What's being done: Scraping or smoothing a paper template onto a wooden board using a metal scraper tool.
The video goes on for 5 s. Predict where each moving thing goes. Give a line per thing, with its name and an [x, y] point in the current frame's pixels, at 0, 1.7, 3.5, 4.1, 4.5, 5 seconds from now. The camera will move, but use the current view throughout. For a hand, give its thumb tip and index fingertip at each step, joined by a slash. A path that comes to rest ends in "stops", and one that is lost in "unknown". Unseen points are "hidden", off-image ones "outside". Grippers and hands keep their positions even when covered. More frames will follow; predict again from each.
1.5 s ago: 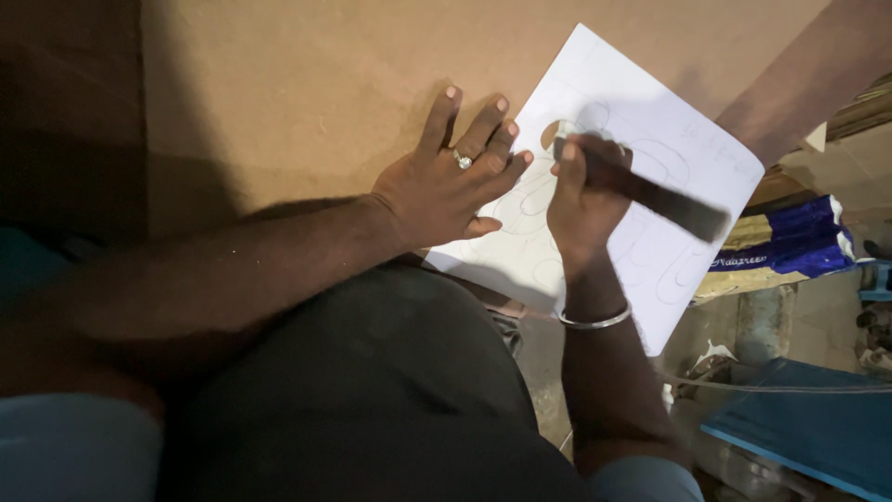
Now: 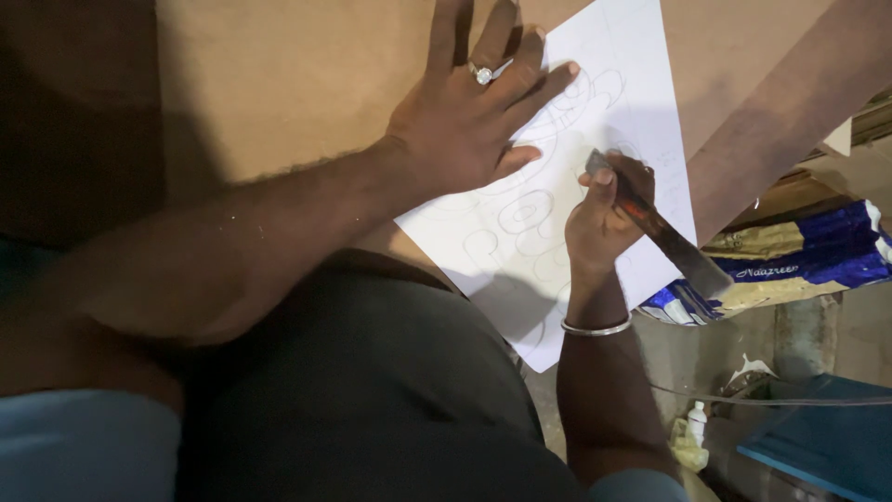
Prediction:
long flat metal scraper: [658, 226] hidden hidden hidden [755, 101] [743, 138]
white paper template with pencil drawing: [564, 181] [559, 185] [556, 183] [543, 187] [553, 188] [564, 189]
left hand: [533, 153]/[553, 72] [553, 74]/[536, 63] [552, 76]/[520, 53] [559, 98]/[581, 37] unknown
right hand: [605, 170]/[609, 161] [679, 73]/[694, 65] [693, 73]/[692, 82] [679, 30]/[676, 47] [688, 62]/[676, 48] [664, 89]/[659, 70]

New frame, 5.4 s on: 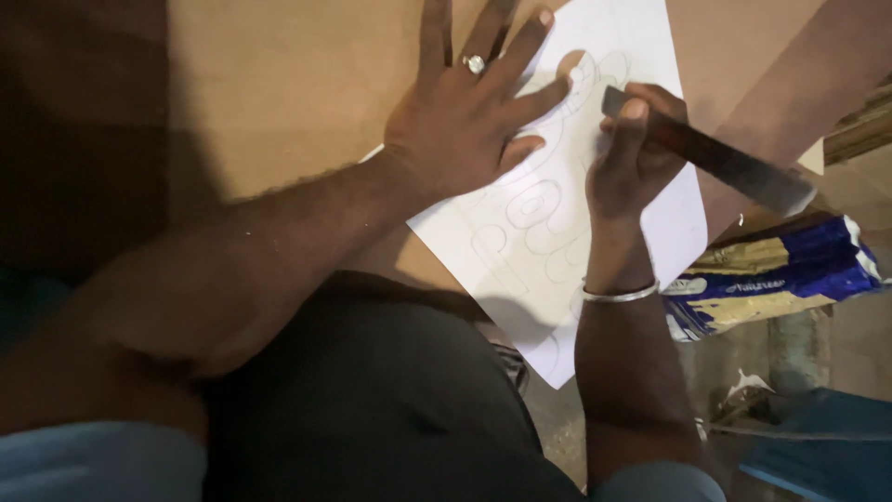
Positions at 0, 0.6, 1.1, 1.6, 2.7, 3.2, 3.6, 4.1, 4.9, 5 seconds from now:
long flat metal scraper: [707, 152] [690, 159] [672, 154] [677, 160] [641, 177] [640, 178] [639, 178] [640, 179] [645, 185] [645, 185]
white paper template with pencil drawing: [560, 195] [566, 207] [573, 194] [594, 191] [587, 193] stops
left hand: [535, 148]/[563, 76] [537, 173]/[559, 102] [528, 178]/[552, 104] [526, 185]/[551, 109] [527, 184]/[546, 109] [530, 186]/[549, 107] [530, 184]/[545, 112] [529, 185]/[548, 112] [540, 175]/[560, 99] [545, 164]/[564, 89]
right hand: [637, 111]/[633, 96] [626, 117]/[626, 103] [606, 109]/[605, 100] [608, 116]/[613, 105] [585, 132]/[589, 118] [583, 133]/[588, 120] [584, 132]/[588, 121] [584, 135]/[589, 122] stops

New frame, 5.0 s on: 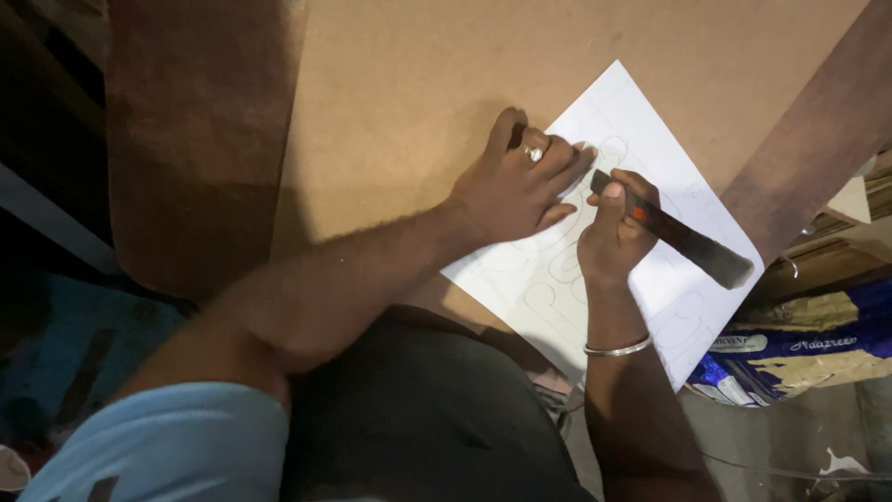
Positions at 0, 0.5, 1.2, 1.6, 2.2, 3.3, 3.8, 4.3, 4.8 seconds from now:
long flat metal scraper: [670, 229] [673, 232] [721, 167] [705, 136] [700, 134] [702, 115] [706, 116] [703, 113] [722, 119]
white paper template with pencil drawing: [610, 243] [600, 239] [583, 239] stops
left hand: [571, 211]/[586, 146] [568, 199]/[580, 139] [565, 187]/[593, 127] [565, 185]/[589, 125] [565, 184]/[591, 119] stops
right hand: [614, 187]/[616, 176] [617, 190]/[619, 178] [641, 150]/[640, 144] [623, 135]/[618, 138] [620, 129]/[614, 139] [617, 128]/[617, 139] [622, 128]/[617, 139] [621, 131]/[615, 142] [637, 124]/[627, 130]

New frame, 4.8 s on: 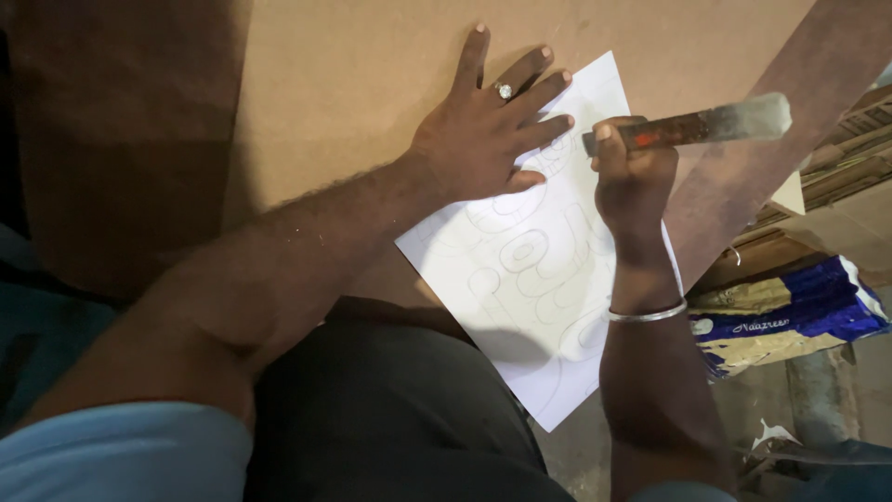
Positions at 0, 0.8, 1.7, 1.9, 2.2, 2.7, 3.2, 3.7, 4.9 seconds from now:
long flat metal scraper: [687, 128] [670, 120] [670, 113] [671, 117] [672, 119] [680, 173] [693, 219] [673, 207] [680, 195]
left hand: [537, 186]/[564, 121] [536, 186]/[563, 119] [539, 185]/[565, 116] [537, 185]/[563, 117] [536, 185]/[562, 116] [532, 186]/[559, 119] [537, 195]/[565, 130] [529, 210]/[563, 145] [517, 226]/[545, 159]
right hand: [608, 130]/[598, 135] [595, 126]/[588, 136] [594, 130]/[589, 139] [594, 131]/[588, 141] [593, 133]/[589, 142] [602, 150]/[595, 156] [638, 176]/[635, 171] [616, 169]/[617, 161] [612, 165]/[612, 161]

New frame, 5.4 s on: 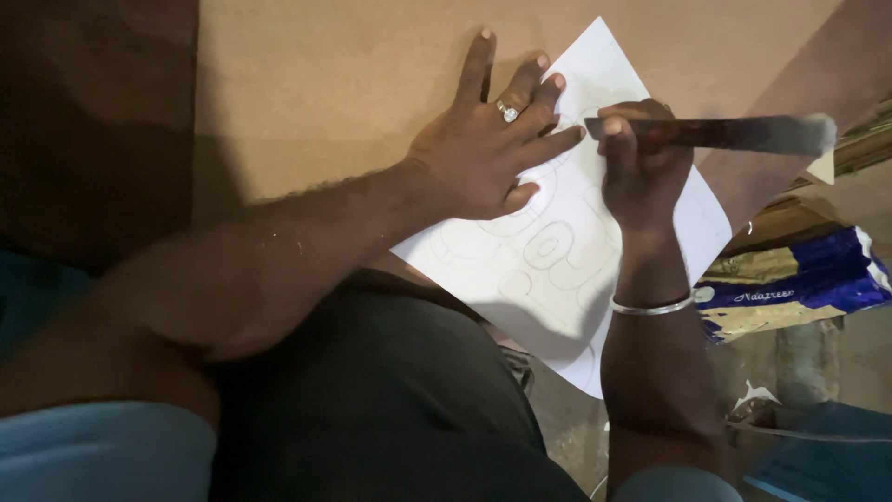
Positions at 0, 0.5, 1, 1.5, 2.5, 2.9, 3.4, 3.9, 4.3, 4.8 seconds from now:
long flat metal scraper: [708, 134] [715, 101] [707, 85] [641, 83] [644, 77] [658, 75] [670, 71] [677, 71] [679, 74] [686, 81]
left hand: [534, 191]/[577, 126] [546, 186]/[562, 122] [547, 184]/[554, 124] [537, 178]/[550, 120] [539, 180]/[547, 121] stops
right hand: [610, 119]/[605, 119] [609, 104]/[608, 114] [598, 104]/[611, 125] [601, 99]/[604, 110] [584, 103]/[596, 114] [582, 100]/[597, 119] [585, 100]/[593, 113] [586, 101]/[590, 111] [581, 103]/[590, 115] [587, 108]/[590, 120]

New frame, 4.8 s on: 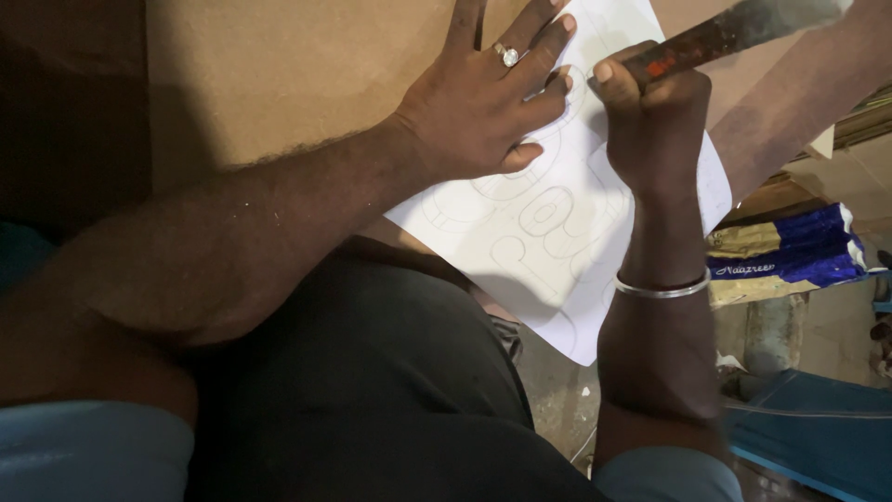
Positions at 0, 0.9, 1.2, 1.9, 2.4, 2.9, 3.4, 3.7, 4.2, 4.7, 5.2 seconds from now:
long flat metal scraper: [715, 39] [712, 59] [710, 65] [701, 72] [701, 80] [698, 97] [689, 110] [687, 113] [683, 115] [681, 113] [700, 130]
white paper template with pencil drawing: [567, 181] [563, 181] [563, 179] [558, 179] [559, 178] [558, 178] [558, 179] [558, 179] [557, 180] [557, 178] [542, 174]
left hand: [536, 147]/[547, 80] [532, 148]/[541, 81] [531, 147]/[539, 80] [528, 149]/[538, 77] [528, 147]/[535, 79] [528, 148]/[534, 78] [527, 149]/[532, 81] [526, 149]/[531, 81] [526, 148]/[529, 80] [525, 146]/[528, 78] [519, 148]/[549, 68]
right hand: [601, 67]/[602, 81] [595, 70]/[595, 84] [596, 72]/[593, 85] [594, 78]/[588, 89] [596, 82]/[591, 90] [598, 88]/[589, 100] [596, 96]/[582, 110] [595, 99]/[580, 112] [593, 100]/[578, 113] [588, 102]/[576, 114] [616, 103]/[608, 104]

